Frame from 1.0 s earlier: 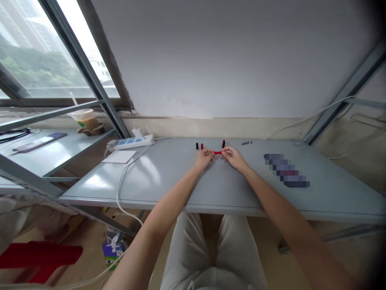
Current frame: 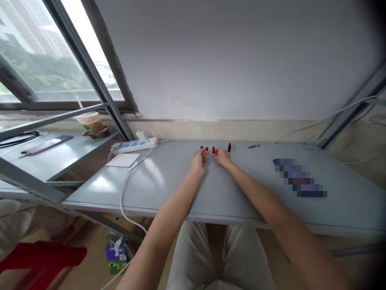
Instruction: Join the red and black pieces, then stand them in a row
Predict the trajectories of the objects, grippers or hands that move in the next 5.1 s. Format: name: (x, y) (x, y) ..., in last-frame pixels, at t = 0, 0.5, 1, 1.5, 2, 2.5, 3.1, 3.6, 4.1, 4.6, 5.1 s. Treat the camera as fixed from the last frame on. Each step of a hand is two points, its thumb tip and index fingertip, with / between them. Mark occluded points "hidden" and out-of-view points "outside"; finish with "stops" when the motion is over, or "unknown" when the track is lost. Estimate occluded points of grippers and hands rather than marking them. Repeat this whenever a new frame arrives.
black cylindrical piece: (229, 149) (229, 149) (229, 149) (226, 153) (222, 158) (223, 155) (226, 154) (228, 157) (226, 157) (222, 152) (217, 149)
left hand: (204, 150)/(206, 150) (203, 151)/(206, 150) (231, 160)/(229, 148) (229, 152)/(231, 151) (220, 160)/(219, 159) (219, 157)/(218, 156) (222, 156)/(221, 156) (225, 161)/(223, 160) (222, 157)/(222, 154) (210, 148)/(213, 148) (208, 149)/(211, 149)
right hand: (213, 154)/(214, 154) (213, 155)/(214, 154) (237, 159)/(236, 156) (234, 159)/(231, 154) (233, 158)/(230, 155) (234, 150)/(235, 152) (235, 149)/(237, 153) (231, 154)/(231, 156) (227, 162)/(226, 159) (221, 157)/(221, 156) (217, 155)/(217, 154)

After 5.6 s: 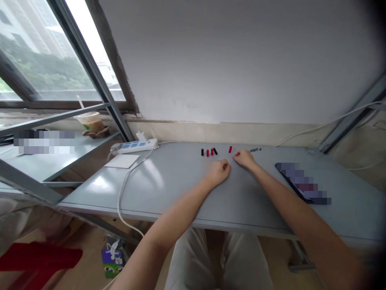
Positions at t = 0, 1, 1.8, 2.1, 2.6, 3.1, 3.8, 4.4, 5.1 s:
red cylindrical piece: (230, 149) (231, 149) (231, 156) (227, 164) (227, 160) (228, 161) (227, 161) (226, 151) (224, 151)
left hand: (230, 165)/(229, 169) (220, 157)/(221, 157) (225, 159)/(226, 150) (223, 163)/(226, 162) (223, 159)/(224, 157) (227, 164)/(227, 161) (224, 163)/(224, 162) (209, 153)/(211, 154) (225, 170)/(227, 167)
right hand: (233, 157)/(234, 159) (227, 152)/(231, 152) (230, 160)/(231, 162) (227, 166)/(228, 168) (233, 164)/(230, 163) (233, 163)/(231, 160) (230, 164)/(227, 159) (224, 156)/(224, 155) (230, 164)/(228, 159)

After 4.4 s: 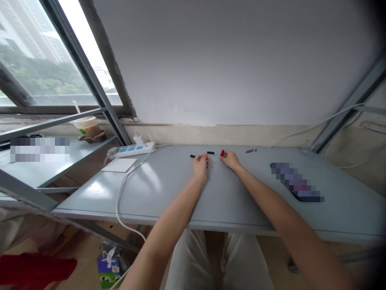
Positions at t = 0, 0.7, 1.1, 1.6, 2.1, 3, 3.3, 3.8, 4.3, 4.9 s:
red cylindrical piece: (223, 153) (220, 152) (220, 152) (220, 152) (220, 152) (220, 152) (222, 155) (224, 160) (222, 160) (226, 165)
left hand: (206, 155)/(207, 156) (222, 171)/(224, 168) (222, 172)/(224, 168) (222, 172)/(224, 168) (222, 172)/(224, 168) (219, 157)/(221, 145) (219, 154)/(223, 150) (220, 159)/(222, 157) (219, 158)/(220, 157) (222, 164)/(224, 162)
right hand: (221, 158)/(221, 157) (227, 165)/(225, 161) (229, 168)/(226, 162) (229, 168)/(226, 162) (229, 168)/(226, 162) (229, 168)/(226, 163) (229, 168)/(226, 162) (229, 159)/(228, 164) (228, 162)/(227, 160) (226, 166)/(225, 165)

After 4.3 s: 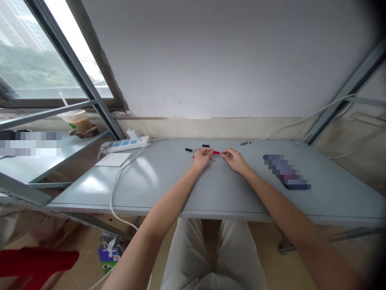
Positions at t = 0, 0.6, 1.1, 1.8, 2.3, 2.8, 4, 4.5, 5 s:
black cylindrical piece: (206, 146) (206, 146) (206, 146) (206, 146) (206, 146) (206, 146) (212, 152) stops
red cylindrical piece: (216, 152) (219, 157) (223, 153) (224, 142) stops
left hand: (213, 151)/(214, 150) (216, 156)/(218, 155) (215, 156)/(216, 152) (215, 158)/(217, 158) (215, 159)/(218, 159) (207, 156)/(208, 157) (208, 149)/(209, 149) (212, 151)/(213, 151) (211, 151)/(212, 152)
right hand: (221, 155)/(221, 153) (219, 158)/(219, 158) (222, 156)/(223, 156) (224, 146)/(225, 148) (223, 146)/(224, 147) (225, 148)/(226, 148) (215, 154)/(215, 153) (219, 150)/(219, 150) (220, 151)/(217, 150)

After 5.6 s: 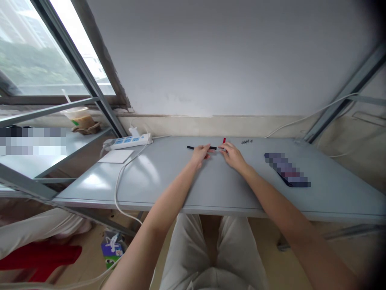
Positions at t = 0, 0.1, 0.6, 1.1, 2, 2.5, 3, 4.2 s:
black cylindrical piece: (213, 147) (214, 148) (214, 147) (212, 149) (216, 152) (218, 149) (222, 143) (224, 143)
left hand: (210, 145)/(211, 149) (212, 146)/(213, 149) (215, 149)/(215, 150) (214, 151)/(213, 150) (218, 156)/(218, 154) (220, 152)/(220, 152) (222, 146)/(221, 146) (218, 144)/(216, 142)
right hand: (221, 150)/(217, 149) (220, 151)/(217, 149) (221, 153)/(219, 151) (227, 154)/(225, 153) (230, 149)/(229, 150) (229, 150)/(229, 150) (229, 148)/(229, 148) (227, 146)/(228, 146)

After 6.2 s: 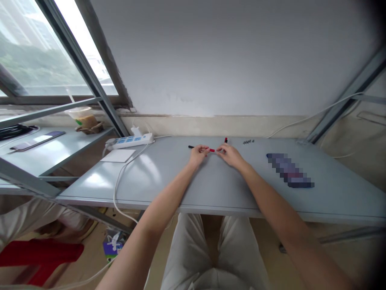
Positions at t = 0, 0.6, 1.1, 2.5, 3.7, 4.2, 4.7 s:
red cylindrical piece: (212, 150) (216, 151) (223, 146) (225, 146) hidden hidden hidden
red cylindrical piece: (201, 147) (201, 147) (201, 147) (203, 147) (211, 147) (213, 147) (210, 147)
left hand: (209, 149)/(209, 149) (215, 152)/(215, 150) (223, 149)/(224, 148) (201, 148)/(200, 146) (207, 144)/(210, 155) (213, 148)/(214, 146) (212, 146)/(211, 149)
right hand: (217, 153)/(216, 151) (232, 150)/(232, 150) (231, 149)/(231, 149) (231, 152)/(232, 153) (217, 147)/(217, 149) (218, 150)/(215, 148) (217, 153)/(216, 152)

